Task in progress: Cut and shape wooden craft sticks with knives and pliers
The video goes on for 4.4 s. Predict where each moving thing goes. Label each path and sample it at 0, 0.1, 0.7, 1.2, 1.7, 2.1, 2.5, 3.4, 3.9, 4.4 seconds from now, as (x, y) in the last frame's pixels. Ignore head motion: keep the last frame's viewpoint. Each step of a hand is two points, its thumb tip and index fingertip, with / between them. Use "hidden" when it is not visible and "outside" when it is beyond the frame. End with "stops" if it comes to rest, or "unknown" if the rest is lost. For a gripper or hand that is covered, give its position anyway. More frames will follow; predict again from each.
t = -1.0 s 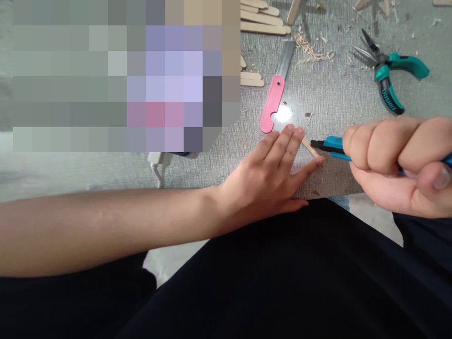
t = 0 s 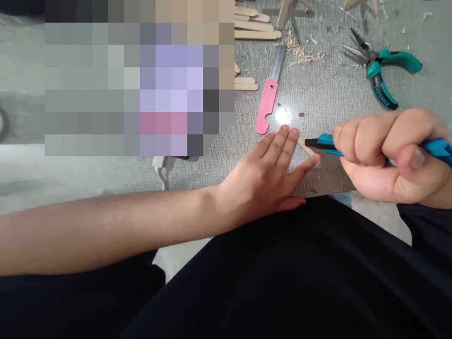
blue utility knife: hidden (370, 153) (369, 120) (368, 115) (368, 112) (365, 106) (409, 134) (340, 128) (357, 129) (365, 140)

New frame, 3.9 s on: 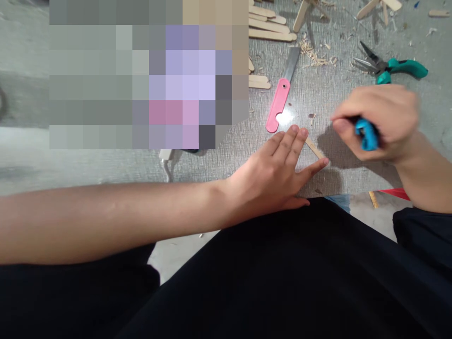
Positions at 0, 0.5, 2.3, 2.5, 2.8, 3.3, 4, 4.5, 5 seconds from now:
blue utility knife: (367, 132) (381, 141) hidden (378, 133) (376, 120) (375, 116) (376, 131) (376, 144) (375, 150)

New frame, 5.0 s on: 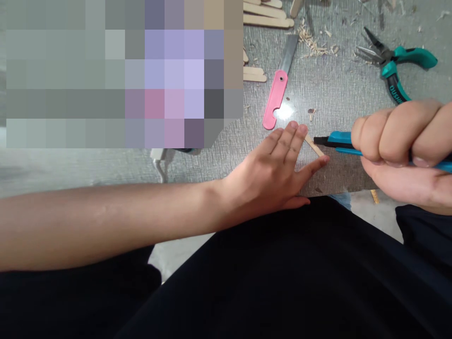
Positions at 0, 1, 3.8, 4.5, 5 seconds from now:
blue utility knife: (381, 151) (376, 162) (411, 127) (404, 148) (398, 163)
wooden craft stick: (314, 146) (313, 145) (313, 160) (321, 144) (322, 144)
left hand: (305, 197)/(325, 154) (304, 198)/(325, 152) (309, 206)/(321, 185) (299, 196)/(329, 158) (300, 195)/(331, 158)

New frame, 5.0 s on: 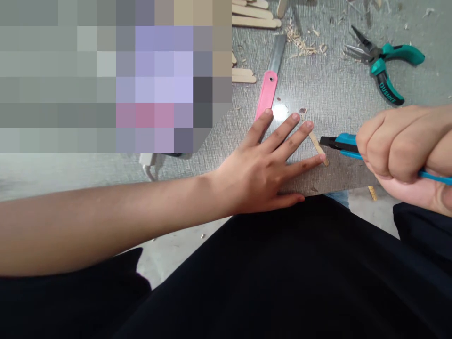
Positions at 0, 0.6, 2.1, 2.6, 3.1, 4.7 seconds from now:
blue utility knife: (387, 158) (381, 158) (379, 163) (377, 166) (377, 157) (388, 146)
right hand: (407, 299)/(416, 206) outside (419, 220)/(439, 194) (430, 213)/(430, 191) (375, 216)/(395, 185) unknown

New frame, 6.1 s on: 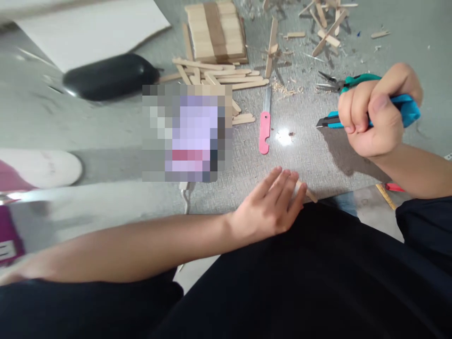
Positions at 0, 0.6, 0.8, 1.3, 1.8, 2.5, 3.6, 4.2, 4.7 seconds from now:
blue utility knife: (364, 116) (371, 112) (374, 108) (371, 97) (358, 77) hidden (340, 115) stops
wooden craft stick: (306, 189) (308, 207) (299, 155) (284, 132) (282, 134) (288, 137) (285, 128) (287, 131) (283, 136)
left hand: (301, 200)/(304, 188) (303, 204)/(302, 203) (287, 162)/(291, 161) (282, 144)/(276, 122) (280, 141)/(269, 145) (279, 149)/(268, 154) (291, 149)/(283, 149) (286, 146)/(283, 150) (280, 152)/(277, 154)
right hand: (365, 89)/(377, 115) (399, 113)/(373, 112) (393, 83)/(369, 99) (406, 30)/(368, 81) (387, 35)/(362, 63) unknown

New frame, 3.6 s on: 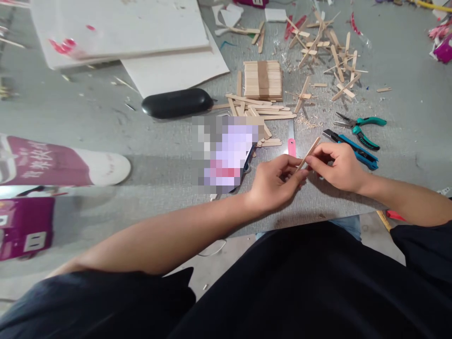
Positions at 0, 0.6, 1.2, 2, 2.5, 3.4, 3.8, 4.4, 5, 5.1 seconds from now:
wooden craft stick: (308, 154) (309, 156) (304, 160) (310, 188) (323, 216) (323, 219) (295, 147) stops
pink-handled folding knife: (292, 143) (292, 143) (292, 143) (292, 149) (304, 133) (308, 149) (329, 133) (324, 157) (318, 165) (318, 164)
left hand: (311, 172)/(302, 170) (308, 169)/(302, 172) (301, 173)/(298, 174) (302, 197)/(308, 192) (308, 219)/(320, 218) (306, 218)/(318, 222) (299, 158)/(294, 163) (291, 155)/(292, 167) (294, 158)/(291, 174) (293, 159)/(292, 175)
right hand: (298, 165)/(310, 169) (297, 171)/(308, 170) (310, 160)/(325, 167) (297, 183)/(288, 161) (303, 139)/(299, 135) (315, 146)/(315, 153) (325, 134)/(334, 139) (321, 161)/(321, 156) (311, 167)/(320, 165) (310, 167)/(319, 166)

